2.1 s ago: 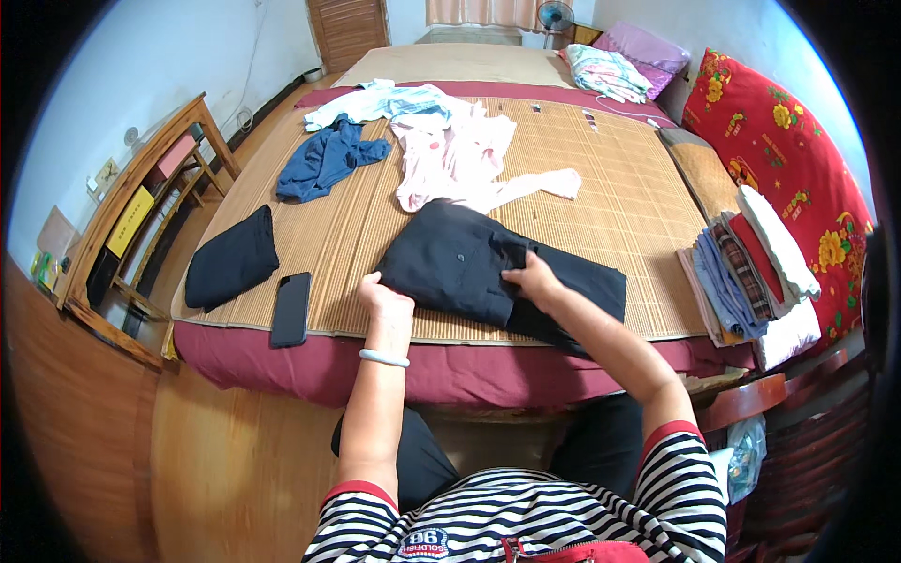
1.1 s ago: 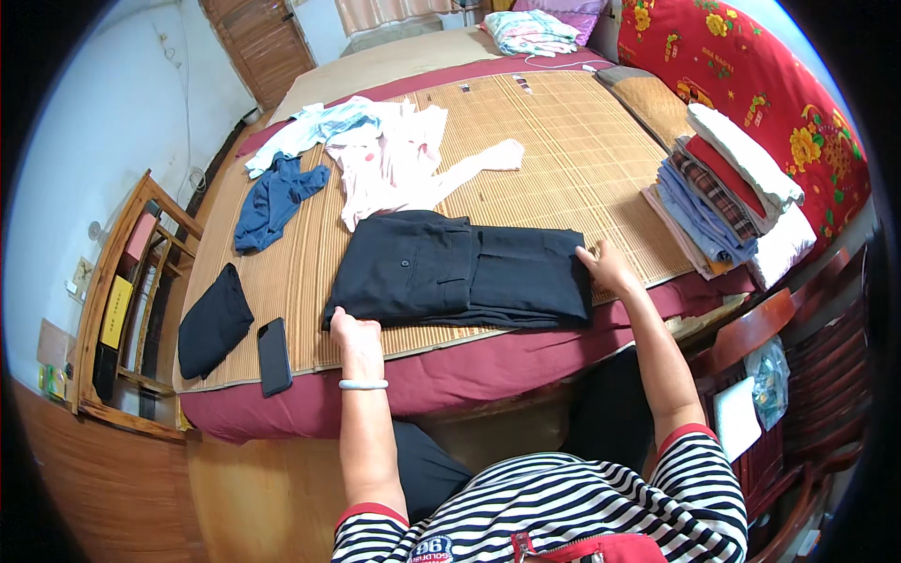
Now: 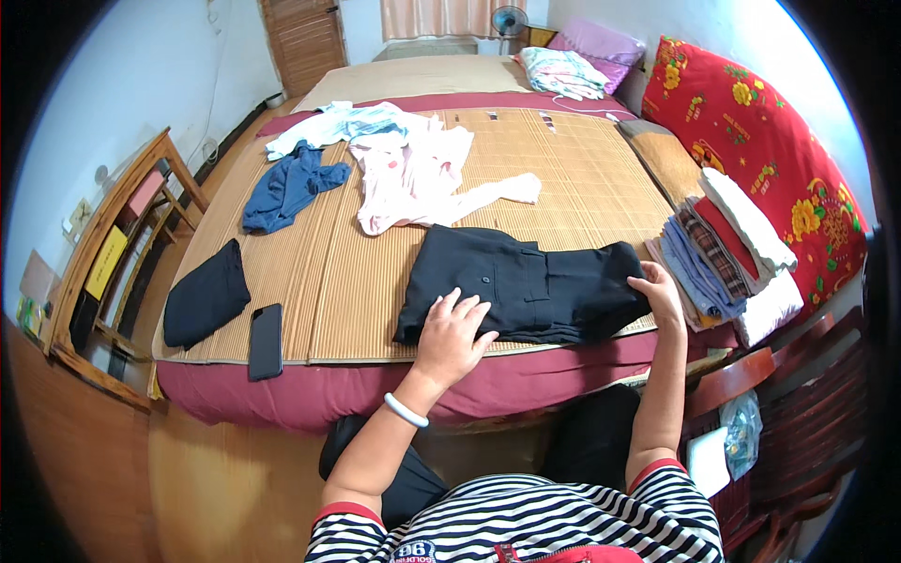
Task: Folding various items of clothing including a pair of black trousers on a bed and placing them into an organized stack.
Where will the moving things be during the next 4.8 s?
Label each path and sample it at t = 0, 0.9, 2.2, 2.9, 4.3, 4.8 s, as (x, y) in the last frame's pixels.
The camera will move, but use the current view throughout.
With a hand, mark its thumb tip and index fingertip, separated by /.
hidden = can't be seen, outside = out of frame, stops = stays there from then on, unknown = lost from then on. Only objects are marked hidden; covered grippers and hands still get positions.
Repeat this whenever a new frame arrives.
black trousers: (521, 289) (483, 266) (488, 299) (518, 291) (499, 294) (498, 289)
left hand: (493, 332)/(485, 306) (430, 288)/(407, 280) (431, 313)/(430, 306) (481, 354)/(469, 308) (441, 325)/(426, 304) (460, 352)/(457, 307)
right hand: (630, 278)/(633, 265) (435, 270)/(429, 269) (443, 368)/(455, 314) (638, 269)/(625, 264) (495, 266)/(512, 261) (476, 253)/(490, 246)

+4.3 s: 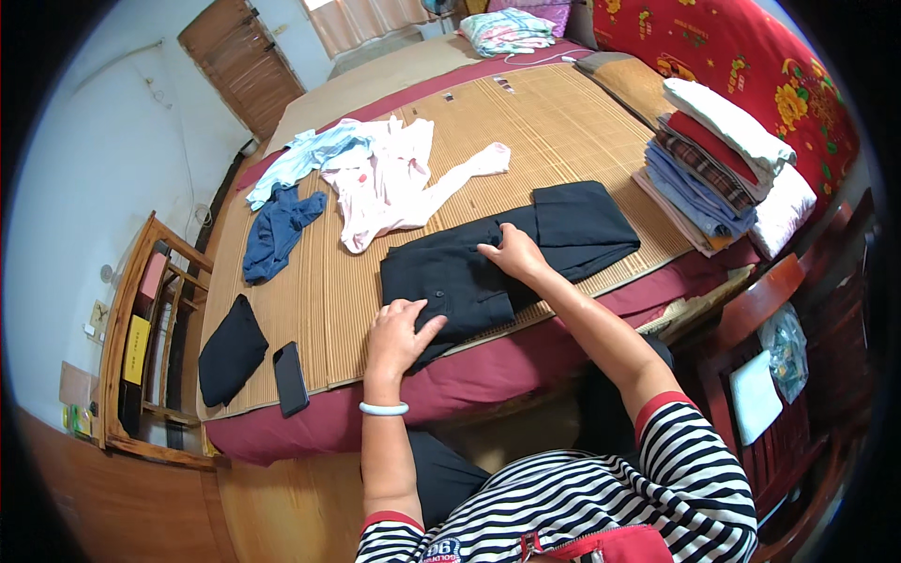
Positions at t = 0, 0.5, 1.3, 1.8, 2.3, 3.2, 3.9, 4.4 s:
black trousers: (493, 273) (490, 268) (501, 264) (498, 263) (496, 264) (503, 258) (500, 257) (519, 252)
left hand: (440, 321)/(423, 304) (467, 341)/(451, 298) (467, 337)/(448, 296) unknown
right hand: (482, 246)/(500, 235) (462, 239)/(475, 227) (567, 211)/(564, 201) (554, 248)/(550, 240) (530, 266)/(522, 260) (578, 229)/(581, 222) (518, 278)/(516, 258) (650, 168)/(658, 168)

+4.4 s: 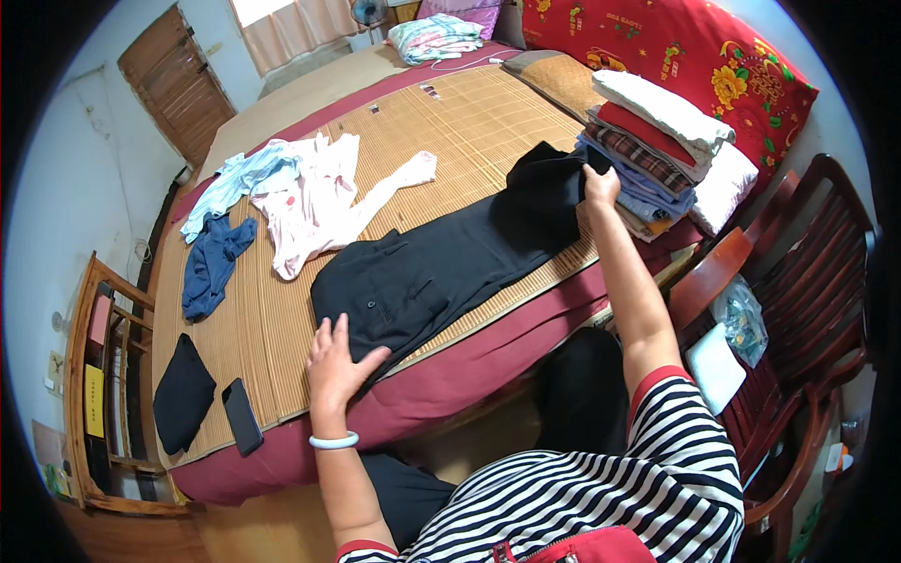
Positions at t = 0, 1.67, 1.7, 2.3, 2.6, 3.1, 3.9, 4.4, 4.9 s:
black trousers: (453, 260) (414, 288) (413, 289) (444, 257) (417, 285) (415, 290) (426, 281) stops
left hand: (382, 351)/(340, 317) (271, 375)/(254, 362) (270, 376)/(253, 364) (328, 328)/(297, 315) (326, 334)/(296, 319) (329, 332)/(298, 317) (426, 302)/(404, 273) (407, 335)/(407, 318) (423, 328)/(417, 326)
right hand: (582, 162)/(590, 161) (548, 195)/(572, 171) (547, 195)/(573, 168) (395, 326)/(386, 291) (463, 245)/(467, 222) (530, 210)/(539, 187) (527, 213)/(535, 190) unknown

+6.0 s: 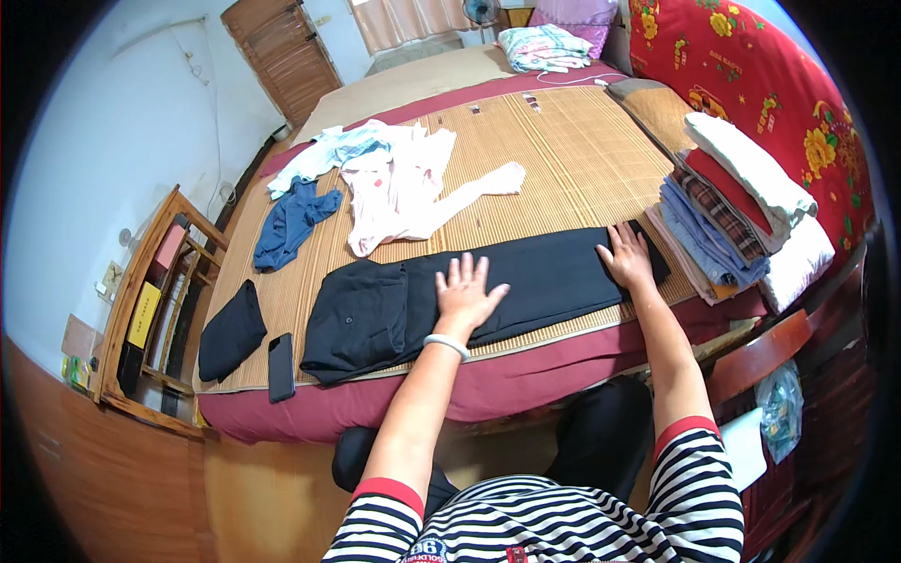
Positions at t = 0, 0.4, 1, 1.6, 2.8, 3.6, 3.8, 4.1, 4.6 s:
left hand: (506, 288)/(480, 258) (466, 282)/(434, 260) (458, 282)/(441, 261) (456, 282)/(434, 261) (508, 279)/(480, 252) (495, 283)/(463, 258) (542, 290)/(518, 258) (474, 272)/(445, 250) (517, 305)/(495, 273)

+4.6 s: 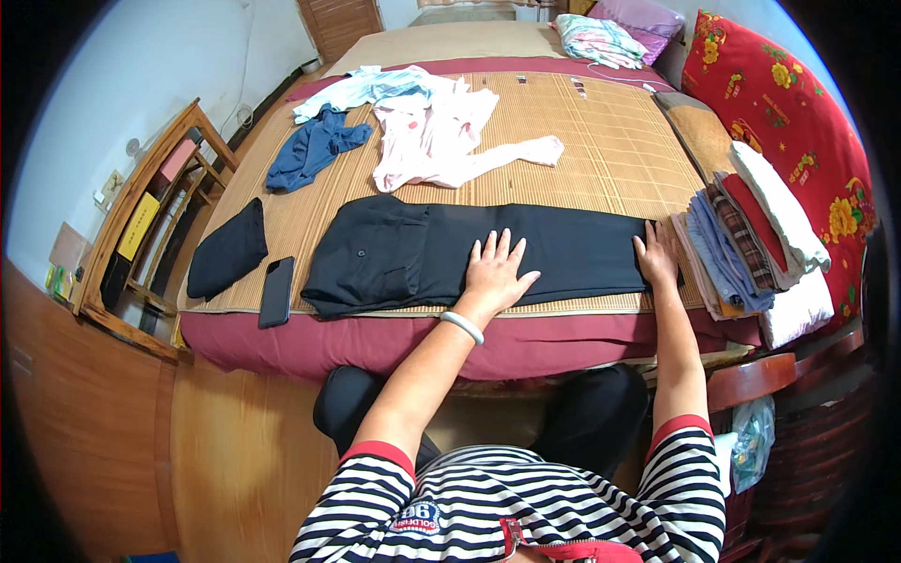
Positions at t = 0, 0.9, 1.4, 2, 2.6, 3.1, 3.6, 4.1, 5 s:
black trousers: (465, 253) (465, 253) (465, 253) (465, 253) (488, 258) (488, 254) (471, 252) (427, 260) (458, 254)
left hand: (535, 274)/(519, 238) (577, 335)/(571, 289) (537, 270)/(519, 232) (500, 306)/(494, 270) (465, 285)/(454, 254) (497, 319)/(500, 289) (508, 324)/(511, 296) (500, 326)/(496, 306) (466, 289)/(465, 283)

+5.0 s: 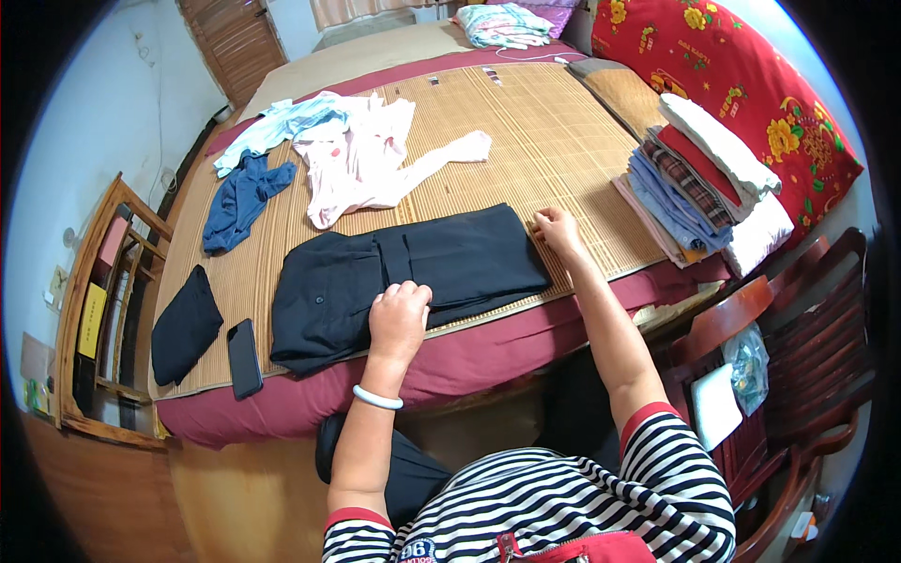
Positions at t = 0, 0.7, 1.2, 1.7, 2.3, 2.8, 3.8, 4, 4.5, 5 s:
black trousers: (411, 274) (411, 274) (405, 276) (399, 280) (406, 282) (392, 280) (380, 297) (382, 300) (386, 287) (379, 288)
left hand: (428, 307)/(425, 302) (414, 313)/(413, 308) (426, 313)/(420, 305) (451, 317)/(439, 304) (473, 301)/(445, 272) (319, 262)/(339, 266) (355, 296)/(319, 273) (391, 307)/(344, 285) (399, 307)/(350, 282) (380, 305)/(339, 281)
right hand: (534, 212)/(536, 214) (502, 213)/(510, 200) (511, 227)/(529, 225) (523, 240)/(518, 231) (536, 198)/(529, 182) (336, 319)/(332, 291) (386, 287)/(378, 257) (362, 286)/(349, 261) (420, 233)/(437, 208) (393, 254)/(391, 265)

